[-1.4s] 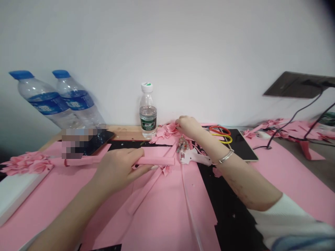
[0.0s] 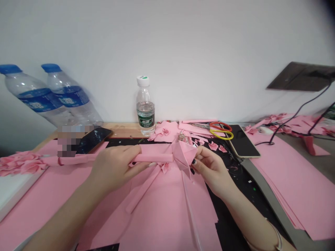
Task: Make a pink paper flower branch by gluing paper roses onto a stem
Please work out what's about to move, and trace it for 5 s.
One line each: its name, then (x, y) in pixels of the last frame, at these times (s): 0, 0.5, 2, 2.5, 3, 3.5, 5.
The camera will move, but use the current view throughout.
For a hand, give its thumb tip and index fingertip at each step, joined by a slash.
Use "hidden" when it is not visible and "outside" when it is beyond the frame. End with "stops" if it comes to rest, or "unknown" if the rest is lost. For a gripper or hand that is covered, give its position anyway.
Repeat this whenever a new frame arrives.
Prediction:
pink paper stem with roses: (92, 159) (93, 159) (96, 161) (97, 163) stops
folded pink paper flower: (184, 156) (184, 156) (186, 160) (186, 161) (187, 163) stops
left hand: (148, 158)/(132, 164) (150, 158)/(134, 162) (151, 161)/(135, 167) (151, 162)/(138, 170) (153, 163)/(138, 171) stops
right hand: (190, 158)/(192, 161) (190, 159)/(192, 164) (192, 165)/(189, 169) (190, 166)/(190, 173) (189, 172)/(192, 159) (191, 172)/(191, 173) (192, 172)/(191, 175)

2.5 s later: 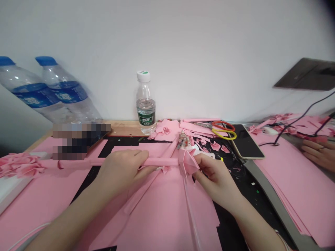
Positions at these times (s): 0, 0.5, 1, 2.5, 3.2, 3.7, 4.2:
right hand: (192, 168)/(192, 175) (190, 173)/(195, 160) (192, 173)/(193, 175) (194, 173)/(193, 177) stops

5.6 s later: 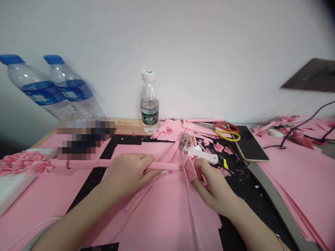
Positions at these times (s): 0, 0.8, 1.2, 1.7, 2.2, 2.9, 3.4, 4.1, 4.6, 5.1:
pink paper stem with roses: (100, 164) (100, 163) (100, 161) (104, 160) (106, 163) (110, 166) (110, 167) (109, 169) stops
folded pink paper flower: (190, 169) (190, 168) (192, 167) (200, 185) (197, 168) (200, 172) stops
left hand: (157, 166)/(143, 172) (157, 166)/(142, 172) (155, 162)/(140, 170) (162, 169)/(145, 176) (163, 166)/(151, 169) (168, 169)/(159, 166) (169, 170)/(158, 169) (168, 172)/(155, 172) (168, 172)/(158, 171) (164, 170)/(159, 170)
right hand: (196, 175)/(196, 179) (195, 174)/(194, 178) (200, 174)/(196, 162) (226, 151)/(217, 151) (208, 157)/(197, 145) (207, 161)/(193, 153) (207, 161)/(192, 152) (207, 162)/(192, 153) (208, 162)/(193, 152) (209, 161)/(195, 152)

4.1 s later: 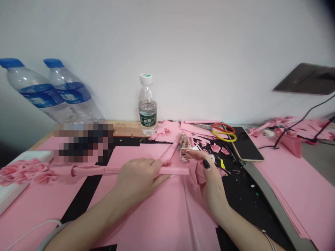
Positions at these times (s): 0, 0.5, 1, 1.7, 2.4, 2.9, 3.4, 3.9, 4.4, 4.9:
pink paper stem with roses: (107, 170) (107, 171) (107, 172) (106, 173) (107, 174) (106, 176) (104, 169) (97, 162) (99, 160) (115, 159)
folded pink paper flower: (197, 173) (197, 172) (197, 172) (197, 162) (196, 165) (193, 165) (192, 156) (191, 161) (185, 180) (194, 198)
left hand: (166, 172)/(154, 173) (166, 172)/(156, 171) (162, 171)/(157, 171) (163, 168)/(162, 161) (163, 169)/(160, 170) (164, 170)/(161, 170) (156, 161)/(157, 161) (151, 158)/(142, 163) (146, 154)/(136, 168) (151, 170)/(154, 177)
right hand: (204, 162)/(189, 154) (204, 161)/(190, 152) (205, 160)/(192, 152) (215, 152)/(200, 144) (202, 157)/(191, 149) (197, 157)/(189, 152) (212, 150)/(205, 150) (225, 149)/(216, 152) (223, 152)/(214, 154) (228, 150)/(221, 153)

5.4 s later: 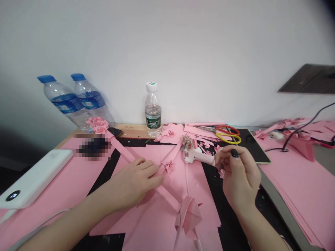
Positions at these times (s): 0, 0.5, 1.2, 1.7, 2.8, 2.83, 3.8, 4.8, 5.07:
pink paper stem with roses: (131, 160) (129, 179) (127, 178) hidden (105, 194) (104, 194) hidden (84, 158) (114, 156)
folded pink paper flower: (188, 216) outside outside hidden hidden hidden hidden outside outside
left hand: (144, 183)/(155, 184) (141, 214)/(152, 210) (134, 196)/(147, 200) unknown
right hand: (229, 152)/(222, 152) (231, 152)/(223, 154) (228, 153)/(218, 155) (220, 153)/(211, 158) (207, 156)/(199, 169) (207, 156)/(199, 169) (207, 157)/(199, 170) (158, 214)/(151, 203) outside/(127, 233)

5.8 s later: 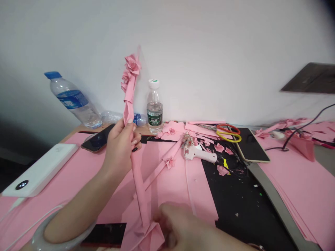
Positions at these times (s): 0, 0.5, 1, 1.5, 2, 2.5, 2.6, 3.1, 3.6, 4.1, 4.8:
pink paper stem with roses: (133, 150) (114, 133) (118, 138) (119, 144) (120, 151) (121, 154) (121, 154) (119, 156) (118, 156) (117, 156) (111, 160)
folded pink paper flower: (148, 238) (183, 194) (202, 159) (203, 161) (204, 149) (210, 156) (209, 157) (208, 162) (206, 163) (206, 163) (205, 157)
left hand: (137, 121)/(131, 128) (117, 114)/(114, 121) (133, 129)/(131, 133) (138, 138)/(134, 140) (140, 142)/(140, 146) (145, 146)/(146, 150) (146, 146)/(146, 150) (147, 147)/(149, 152) (146, 146)/(148, 155) (146, 147)/(147, 156) (147, 152)/(150, 157)

